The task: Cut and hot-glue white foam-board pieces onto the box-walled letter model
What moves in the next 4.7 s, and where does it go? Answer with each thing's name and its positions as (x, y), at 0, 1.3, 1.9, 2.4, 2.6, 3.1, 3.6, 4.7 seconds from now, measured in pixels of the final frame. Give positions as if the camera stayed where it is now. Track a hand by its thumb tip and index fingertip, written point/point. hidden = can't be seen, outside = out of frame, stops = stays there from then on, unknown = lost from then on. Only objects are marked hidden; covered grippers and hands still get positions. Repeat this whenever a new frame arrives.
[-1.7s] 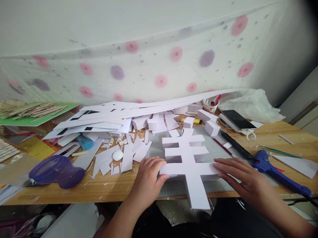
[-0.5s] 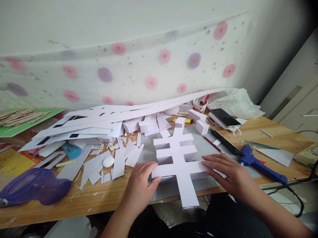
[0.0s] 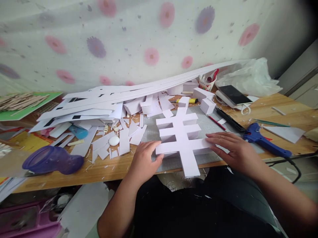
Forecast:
left hand: (160, 153)/(162, 143) (163, 156)/(166, 144) (176, 160)/(178, 149) (172, 161)/(181, 149) (169, 163)/(180, 149) (174, 154)/(173, 137) (181, 147)/(170, 128) (181, 133)/(171, 116)
right hand: (212, 147)/(205, 141) (212, 150)/(205, 143) (200, 160)/(194, 150) (203, 156)/(192, 143) (203, 156)/(189, 144) (198, 143)/(189, 131) (182, 141)/(181, 125) (178, 125)/(179, 113)

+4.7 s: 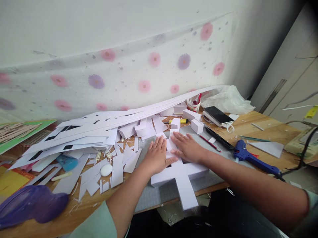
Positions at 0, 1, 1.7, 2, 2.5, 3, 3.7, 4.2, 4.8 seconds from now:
white foam-board letter model: (176, 161) (164, 145) (162, 135) (162, 135) (164, 138) (151, 145) (171, 153) (168, 153) (172, 153)
left hand: (176, 158)/(166, 140) (145, 178)/(137, 158) (147, 155)/(140, 141) (146, 155)/(143, 144) (145, 157)/(141, 147) (137, 178)/(128, 167) (143, 171)/(145, 166) (138, 172)/(138, 158) (146, 163)/(141, 153)
right hand: (173, 149)/(173, 136) (196, 159)/(193, 146) (181, 147)/(177, 130) (181, 148)/(177, 132) (184, 150)/(176, 137) (197, 134)/(193, 131) (195, 143)/(193, 142) (194, 154)/(191, 150) (196, 167)/(196, 155)

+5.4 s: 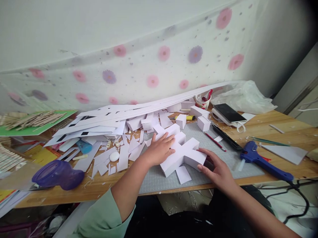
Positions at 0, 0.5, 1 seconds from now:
left hand: (174, 149)/(179, 141) (186, 163)/(184, 144) (165, 168)/(166, 159)

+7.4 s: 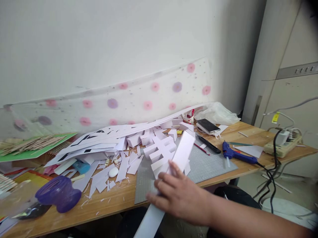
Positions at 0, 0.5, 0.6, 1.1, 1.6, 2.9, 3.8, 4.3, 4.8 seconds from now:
long white foam-board strip: (171, 177) (163, 183) (162, 184) (155, 189) (150, 187) (165, 205) (159, 214) (166, 233) outside
black utility knife: (209, 144) (209, 141) (209, 140) (209, 139) (203, 187) (179, 217) (187, 221) (178, 229) outside
right hand: (159, 201)/(148, 196) (179, 162)/(172, 151) (194, 141)/(192, 138) (206, 141)/(209, 139) (199, 186)/(194, 182) (180, 224)/(176, 219) (192, 227)/(191, 225) (190, 222)/(166, 208) outside/(165, 230)

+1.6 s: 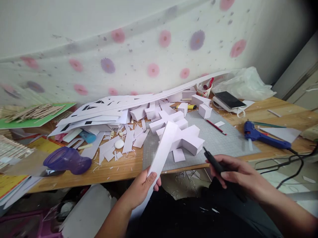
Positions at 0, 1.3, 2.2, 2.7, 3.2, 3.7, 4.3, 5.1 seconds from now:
long white foam-board strip: (157, 164) (173, 182) (167, 191) (177, 212) outside (144, 228) (61, 194) (154, 178)
black utility knife: (224, 174) (191, 200) (196, 198) (197, 224) outside (221, 171) (220, 138) (198, 163)
rectangular white foam-board piece: hidden hidden hidden hidden (193, 172) (204, 171) (215, 134) (227, 137)
left hand: (157, 171)/(160, 183) (171, 202)/(172, 213) (164, 206)/(169, 218) (185, 230)/(185, 231) outside (152, 225)/(159, 231) (59, 200)/(74, 182) (150, 200)/(145, 167)
right hand: (218, 173)/(209, 165) (191, 202)/(184, 195) (200, 201)/(197, 197) (204, 207)/(179, 193) outside/(178, 215) (204, 169)/(206, 164) (220, 141)/(213, 136) (169, 169)/(162, 153)

